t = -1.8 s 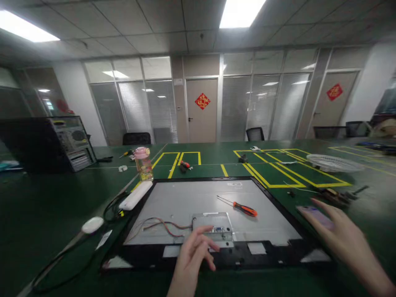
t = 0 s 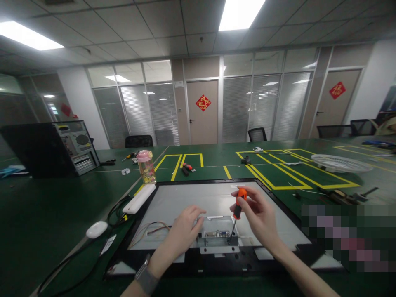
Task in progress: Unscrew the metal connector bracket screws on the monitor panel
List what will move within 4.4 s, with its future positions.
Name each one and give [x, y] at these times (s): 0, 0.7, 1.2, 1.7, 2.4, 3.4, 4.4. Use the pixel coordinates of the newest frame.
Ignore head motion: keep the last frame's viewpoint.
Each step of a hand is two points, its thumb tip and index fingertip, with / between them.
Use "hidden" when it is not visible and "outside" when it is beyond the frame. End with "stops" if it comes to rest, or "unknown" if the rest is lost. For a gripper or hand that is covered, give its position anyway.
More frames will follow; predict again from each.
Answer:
orange and black screwdriver: [238, 211] [238, 215] [237, 215] [234, 218] [237, 220] [236, 214] [236, 212]
left hand: [203, 217]/[209, 214] [209, 229]/[216, 221] [206, 223]/[210, 216] [201, 219]/[205, 222] [197, 217]/[204, 220] stops
right hand: [239, 197]/[239, 191] [239, 205]/[239, 194] [236, 207]/[237, 196] [227, 210]/[234, 204] [244, 209]/[239, 209] [246, 200]/[236, 190] [247, 198]/[237, 189]

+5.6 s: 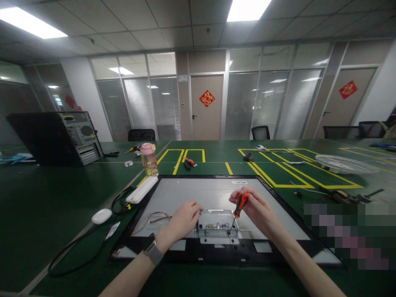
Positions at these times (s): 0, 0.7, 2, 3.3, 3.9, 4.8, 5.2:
right hand: [249, 196]/[242, 194] [249, 194]/[239, 186] [247, 196]/[239, 191] [244, 194]/[235, 196] [240, 198]/[237, 197] [238, 195]/[232, 187] [240, 193]/[233, 187]

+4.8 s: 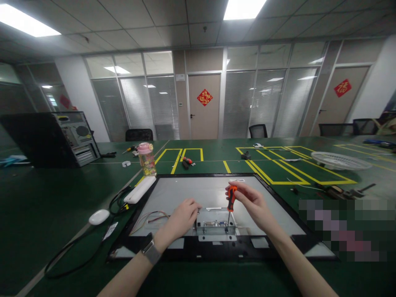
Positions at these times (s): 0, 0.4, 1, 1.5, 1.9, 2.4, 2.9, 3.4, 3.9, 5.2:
right hand: [235, 192]/[229, 184] [237, 190]/[231, 185] [239, 190]/[232, 182] [237, 192]/[232, 188] [234, 195]/[230, 184] [234, 193]/[232, 188] [242, 188]/[235, 188] [241, 191]/[236, 193] [241, 191]/[238, 192] [239, 192]/[231, 185]

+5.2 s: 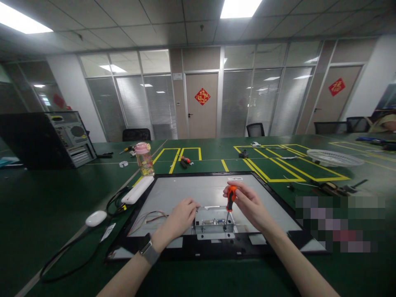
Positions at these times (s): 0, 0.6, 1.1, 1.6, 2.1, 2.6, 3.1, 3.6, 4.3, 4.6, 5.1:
right hand: [236, 190]/[228, 183] [238, 190]/[232, 191] [237, 192]/[234, 192] [239, 190]/[232, 188] [235, 189]/[228, 184] [235, 190]/[228, 182] [238, 189]/[230, 187] [238, 188]/[229, 182] [233, 193]/[230, 187] [240, 190]/[233, 187] [238, 190]/[230, 185]

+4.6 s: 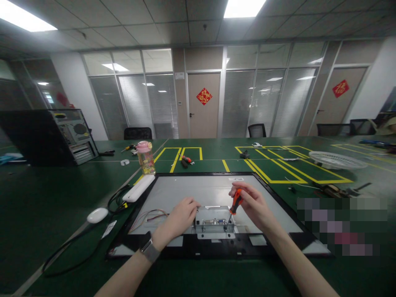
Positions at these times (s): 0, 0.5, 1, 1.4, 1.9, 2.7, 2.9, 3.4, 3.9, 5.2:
right hand: [241, 190]/[235, 187] [239, 190]/[231, 185] [237, 191]/[231, 185] [237, 191]/[230, 185] [237, 192]/[229, 185] [235, 191]/[229, 182] [233, 192]/[231, 186] [239, 190]/[229, 180] [236, 191]/[234, 194] [240, 190]/[236, 194]

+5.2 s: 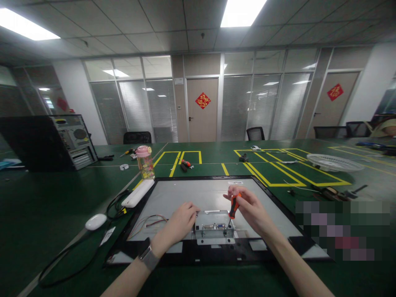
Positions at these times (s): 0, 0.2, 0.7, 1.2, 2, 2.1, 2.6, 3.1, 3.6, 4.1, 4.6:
right hand: [239, 194]/[235, 198] [238, 192]/[230, 192] [240, 192]/[231, 190] [240, 190]/[231, 184] [236, 194]/[230, 190] [238, 191]/[229, 184] [235, 196]/[231, 194] [237, 195]/[231, 192] [232, 200]/[229, 197] [232, 197]/[227, 191] [233, 196]/[226, 187]

